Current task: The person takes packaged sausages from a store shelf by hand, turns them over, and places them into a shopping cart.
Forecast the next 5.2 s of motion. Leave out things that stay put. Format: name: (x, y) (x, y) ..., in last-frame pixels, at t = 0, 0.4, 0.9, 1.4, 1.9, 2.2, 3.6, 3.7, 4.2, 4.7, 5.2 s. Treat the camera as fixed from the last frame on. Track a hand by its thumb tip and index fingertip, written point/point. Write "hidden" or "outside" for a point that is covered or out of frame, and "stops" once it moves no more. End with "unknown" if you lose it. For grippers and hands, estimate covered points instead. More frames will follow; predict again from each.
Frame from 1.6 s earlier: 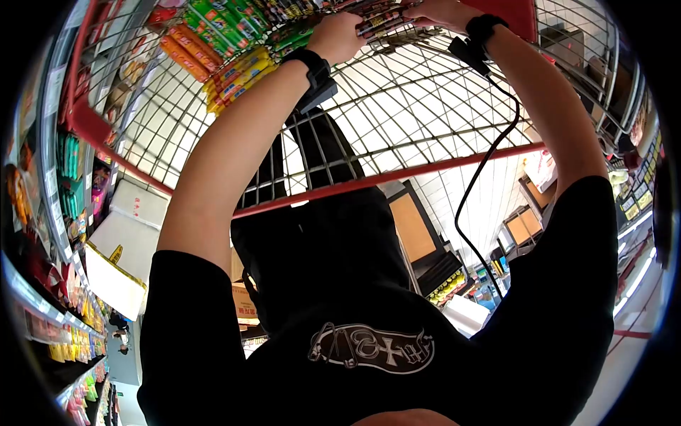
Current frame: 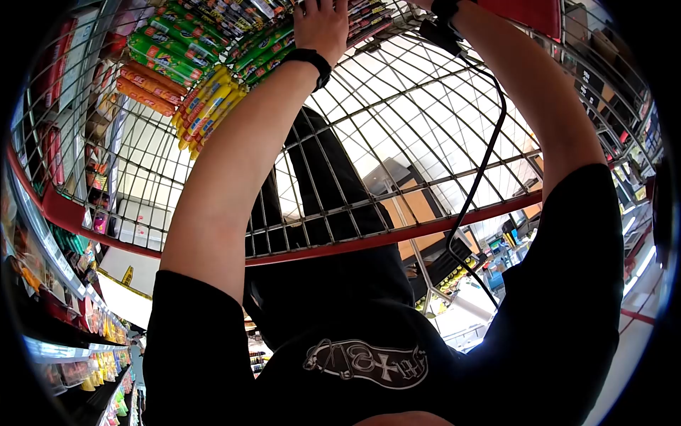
left hand: (344, 22)/outside (333, 22)/outside (328, 20)/(316, 7) unknown

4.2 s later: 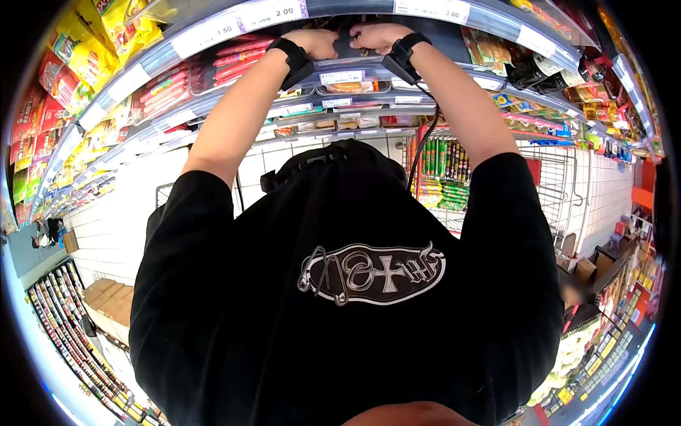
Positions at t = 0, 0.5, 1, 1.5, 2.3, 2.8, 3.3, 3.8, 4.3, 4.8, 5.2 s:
pair of black-wrapped sausages: (360, 40) (344, 36) (361, 59) (334, 90) (338, 86) (341, 86) (347, 86) (343, 91) (343, 91) (350, 91) (355, 85)
left hand: (336, 53)/(336, 36) (343, 43)/(341, 28) (322, 43)/(320, 30) (323, 90)/(325, 65) (308, 89)/(310, 69) (300, 89)/(304, 73) (299, 89)/(304, 78) (294, 85)/(303, 72) (292, 84)/(302, 74) (310, 91)/(318, 78) (308, 83)/(315, 68)
right hand: (346, 42)/(348, 30) (358, 36)/(364, 39) (381, 68)/(370, 69) (360, 90)/(355, 76) (391, 77)/(380, 75) (383, 84)/(385, 68) (376, 93)/(389, 60) (379, 93)/(378, 80) (379, 96)/(378, 82) (383, 94)/(383, 78) (392, 89)/(391, 76)

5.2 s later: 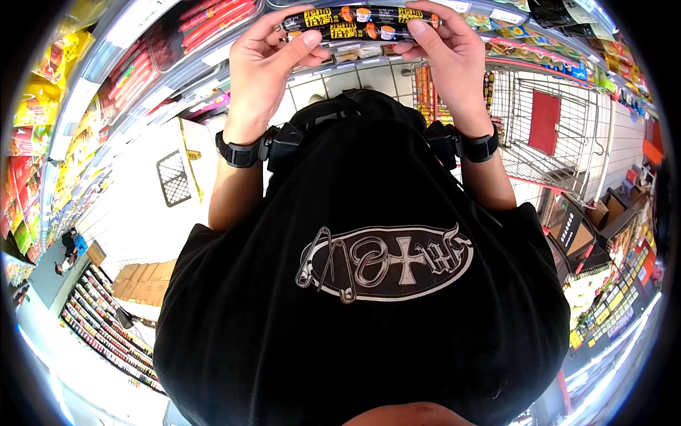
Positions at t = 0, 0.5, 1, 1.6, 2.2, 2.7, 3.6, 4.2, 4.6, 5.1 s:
pair of black-wrapped sausages: (360, 23) (383, 12) (399, 7) (351, 11) (306, 30) (298, 31) (306, 23) (311, 29) (314, 31) (318, 32)
left hand: (297, 29)/(302, 9) (308, 16)/(315, 0) (325, 8)/outside (284, 28)/(285, 8) (245, 59)/(245, 36) (240, 59)/(238, 35) (251, 50)/(245, 24) (253, 56)/(249, 28) (257, 54)/(255, 27) (261, 54)/(259, 29)
right hand: (410, 26)/(405, 10) (447, 13)/outside (458, 17)/outside (419, 10)/outside (373, 15)/outside (366, 17)/outside (375, 9)/outside (380, 19)/(371, 1) (384, 19)/(373, 6) (387, 19)/(376, 10)

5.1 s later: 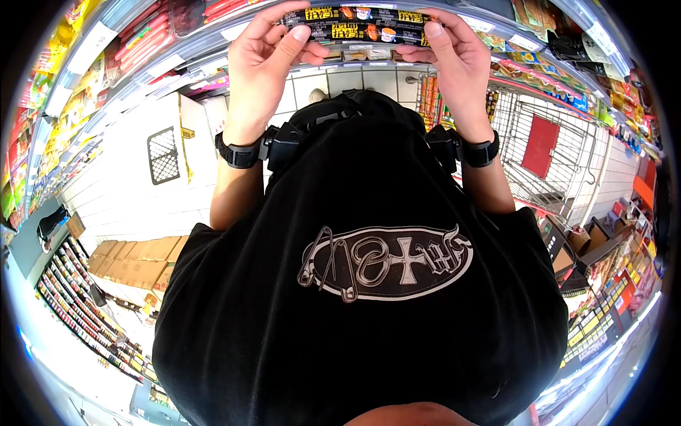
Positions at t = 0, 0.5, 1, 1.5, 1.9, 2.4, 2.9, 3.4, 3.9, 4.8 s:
left hand: (298, 33)/(300, 8) (296, 34)/(296, 8) (292, 26)/(294, 4) (290, 28)/(291, 6) (288, 25)/(287, 0) (292, 25)/(289, 2) (294, 27)/(293, 3) (293, 30)/(293, 7) stops
right hand: (427, 27)/(416, 15) (426, 25)/(413, 19) (418, 25)/(414, 4) (416, 23)/(412, 4) (415, 24)/(410, 10) (416, 17)/(411, 0) (419, 15)/(407, 2) (422, 17)/(409, 4) (425, 17)/(411, 5) (426, 25)/(418, 2)

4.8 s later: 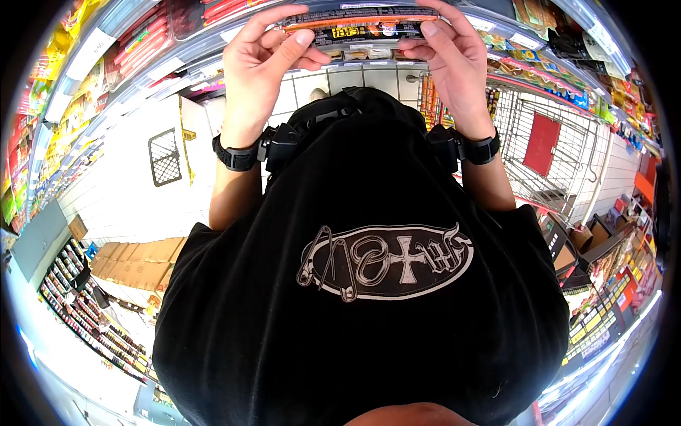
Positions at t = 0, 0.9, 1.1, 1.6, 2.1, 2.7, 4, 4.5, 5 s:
left hand: (295, 36)/(296, 12) (305, 30)/(305, 4) (307, 35)/(304, 11) (301, 29)/(298, 7) (297, 26)/(295, 7) (296, 28)/(296, 9) (317, 50)/(303, 11) (322, 52)/(306, 13) (325, 51)/(309, 12)
right hand: (427, 27)/(419, 3) (434, 28)/(428, 4) (431, 29)/(427, 3) (416, 34)/outside (416, 26)/outside (416, 24)/outside (421, 30)/(415, 13) (418, 36)/(411, 16) (418, 34)/(410, 15)

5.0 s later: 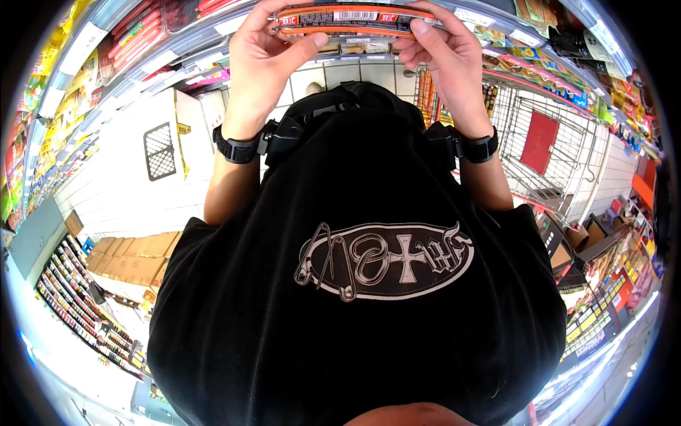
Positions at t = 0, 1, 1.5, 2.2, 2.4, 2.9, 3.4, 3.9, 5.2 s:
pair of black-wrapped sausages: (352, 20) (367, 14) (371, 14) (363, 17) (360, 20) (359, 24) (361, 21) (360, 15) (356, 17)
left hand: (318, 41)/(302, 3) (308, 18)/outside (310, 17)/outside (297, 17)/(301, 2) (288, 15)/(299, 5) (296, 18)/(303, 6) (307, 28)/(308, 6) (303, 21)/outside (295, 17)/outside
right hand: (414, 25)/(406, 7) (428, 18)/(418, 1) (429, 22)/outside (423, 22)/(415, 5) (422, 22)/(413, 10) (419, 26)/(410, 10) (416, 31)/(415, 2) (421, 26)/(410, 29) (409, 26)/(399, 25)

